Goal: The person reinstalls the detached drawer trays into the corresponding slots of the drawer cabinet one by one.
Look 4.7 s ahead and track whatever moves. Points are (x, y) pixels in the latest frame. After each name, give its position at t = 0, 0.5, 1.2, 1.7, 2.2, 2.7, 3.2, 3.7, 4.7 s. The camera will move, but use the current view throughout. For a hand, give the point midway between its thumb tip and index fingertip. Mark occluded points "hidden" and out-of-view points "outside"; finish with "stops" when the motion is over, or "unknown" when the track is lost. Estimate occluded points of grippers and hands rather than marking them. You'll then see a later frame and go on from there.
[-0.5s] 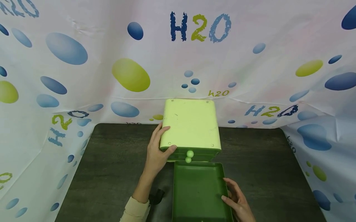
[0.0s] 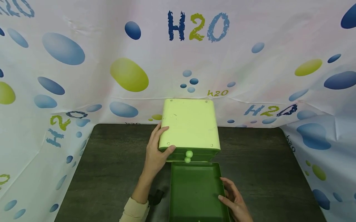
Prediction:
dark green drawer tray with round knob: (197, 193) (193, 191) (190, 190) (188, 188) (188, 186) (187, 185) (187, 183) (187, 181) (189, 181)
right hand: (220, 186) (215, 183) (213, 183) (210, 181) (209, 180) (208, 177) (207, 175) (207, 171) (207, 169)

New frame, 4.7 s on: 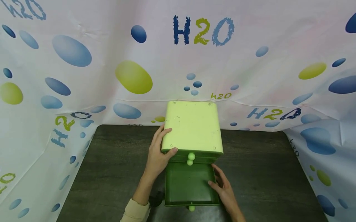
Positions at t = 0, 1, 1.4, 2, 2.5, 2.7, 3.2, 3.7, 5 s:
dark green drawer tray with round knob: (191, 183) (190, 183) (191, 183) (190, 183) (190, 182) (189, 180) (189, 179) (189, 177) (188, 173)
right hand: (209, 172) (212, 189) (211, 192) (209, 195) (210, 192) (209, 189) (209, 186) (209, 180) (208, 173)

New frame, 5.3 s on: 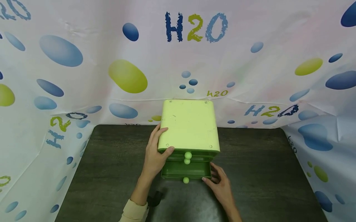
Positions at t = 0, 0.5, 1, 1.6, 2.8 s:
right hand: (206, 170) (207, 169) (208, 167) (207, 162) (205, 160)

